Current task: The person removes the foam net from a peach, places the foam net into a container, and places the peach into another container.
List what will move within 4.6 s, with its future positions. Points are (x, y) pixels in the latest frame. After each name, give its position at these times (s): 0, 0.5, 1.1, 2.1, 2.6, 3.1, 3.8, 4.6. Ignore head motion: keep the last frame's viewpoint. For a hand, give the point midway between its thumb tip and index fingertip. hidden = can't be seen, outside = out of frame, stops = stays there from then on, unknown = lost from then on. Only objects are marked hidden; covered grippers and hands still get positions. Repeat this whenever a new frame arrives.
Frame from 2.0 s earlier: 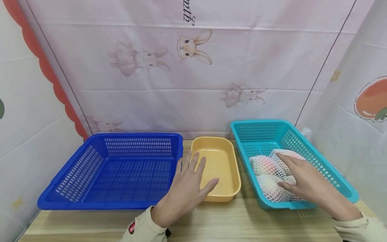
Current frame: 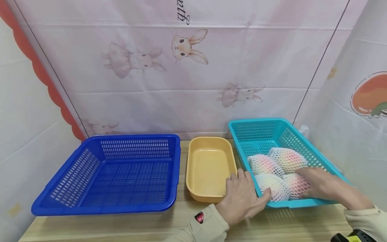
pink and yellow peach: (296, 186) (295, 186) (296, 185) (294, 184) (294, 184) (295, 180) (296, 177) (307, 172)
white foam net: (296, 186) (296, 184) (294, 183) (289, 182) (289, 182) (288, 179) (289, 177) (305, 178)
left hand: (254, 187) (255, 188) (253, 187) (252, 186) (252, 185) (248, 184) (242, 182) (250, 185)
right hand: (293, 184) (291, 184) (292, 184) (291, 183) (289, 182) (290, 180) (290, 176) (298, 171)

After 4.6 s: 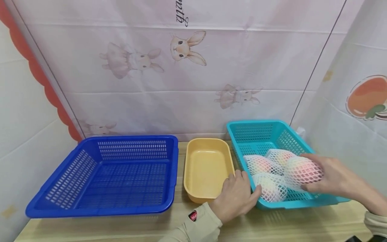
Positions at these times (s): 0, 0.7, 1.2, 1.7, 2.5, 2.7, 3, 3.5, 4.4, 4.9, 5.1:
pink and yellow peach: (304, 172) (309, 166) (285, 175) (256, 188) (233, 208) (228, 213) (222, 223) (216, 228) (217, 221) stops
white foam net: (303, 173) (308, 166) (284, 175) (255, 188) (233, 208) (228, 213) (222, 223) (216, 228) (221, 221) stops
left hand: (248, 186) (248, 186) (229, 182) (215, 188) (201, 201) (197, 206) (193, 214) (193, 223) (196, 223) (199, 222) (202, 221)
right hand: (295, 172) (300, 167) (274, 176) (250, 188) (228, 207) (221, 213) (210, 219) (207, 224) (223, 217) (225, 217) (227, 215)

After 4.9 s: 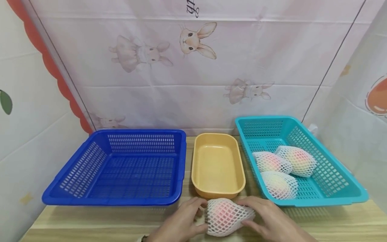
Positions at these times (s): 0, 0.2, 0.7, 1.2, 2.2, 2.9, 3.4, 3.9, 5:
pink and yellow peach: (223, 216) (223, 216) (223, 216) (223, 216) (217, 217) (208, 218) (204, 217) (201, 215) (174, 177)
white foam net: (228, 216) (229, 216) (229, 216) (229, 216) (227, 217) (228, 216) (232, 211) (233, 202) (228, 179)
left hand: (206, 217) (209, 216) (213, 214) (216, 213) (213, 216) (210, 219) (207, 218) (203, 216) (174, 177)
right hand: (233, 213) (234, 211) (236, 212) (235, 211) (237, 212) (240, 211) (242, 205) (245, 197) (243, 179)

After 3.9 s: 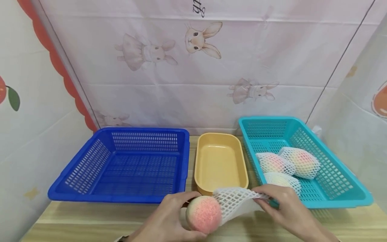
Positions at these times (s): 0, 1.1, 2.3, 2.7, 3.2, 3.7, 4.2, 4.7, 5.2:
pink and yellow peach: (204, 214) (178, 176) (159, 170) (160, 173) (160, 178) (159, 180) (160, 180) (165, 186) (165, 186)
white foam net: (236, 202) (231, 179) (221, 175) stops
left hand: (206, 216) (178, 176) (158, 171) (157, 175) (158, 182) (156, 183) (157, 179) (159, 173) (165, 170)
right hand: (248, 197) (246, 180) (232, 173) (230, 175) (229, 176) (226, 164) (228, 166) (230, 166) (237, 165)

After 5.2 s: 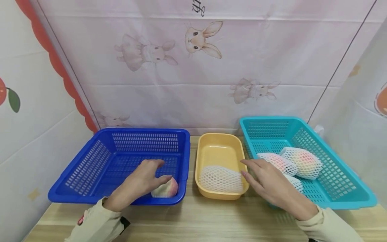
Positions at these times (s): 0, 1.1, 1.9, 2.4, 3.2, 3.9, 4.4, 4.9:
white foam net: (221, 179) (221, 179) (221, 179) (227, 171) (222, 172) stops
pale yellow peach: (290, 184) (290, 184) (290, 184) (290, 184) (286, 190) (285, 188) (284, 188) (288, 186)
white foam net: (291, 184) (291, 184) (291, 184) (291, 184) (287, 190) (286, 188) (284, 188) (287, 186)
left hand: (165, 170) (205, 166) (240, 175) (257, 183) (264, 185) stops
right hand: (238, 166) (270, 171) (282, 182) (283, 186) (278, 184) (280, 187) (276, 187) (281, 184)

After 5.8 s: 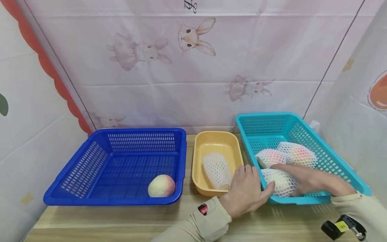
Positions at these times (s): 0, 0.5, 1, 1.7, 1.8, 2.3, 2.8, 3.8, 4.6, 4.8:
pale yellow peach: (279, 183) (277, 182) (286, 175) (285, 171) (285, 171) (284, 173) (272, 180) (242, 204) (228, 225) (228, 225)
white foam net: (279, 183) (277, 182) (284, 175) (284, 171) (284, 171) (283, 173) (271, 180) (240, 204) (227, 225) (227, 225)
left hand: (260, 182) (260, 181) (263, 183) (255, 176) (253, 174) (245, 170) (228, 179) (210, 199) (204, 220) (207, 222)
right hand: (275, 182) (274, 181) (283, 175) (284, 170) (283, 170) (282, 171) (269, 179) (241, 203) (218, 222) (221, 221)

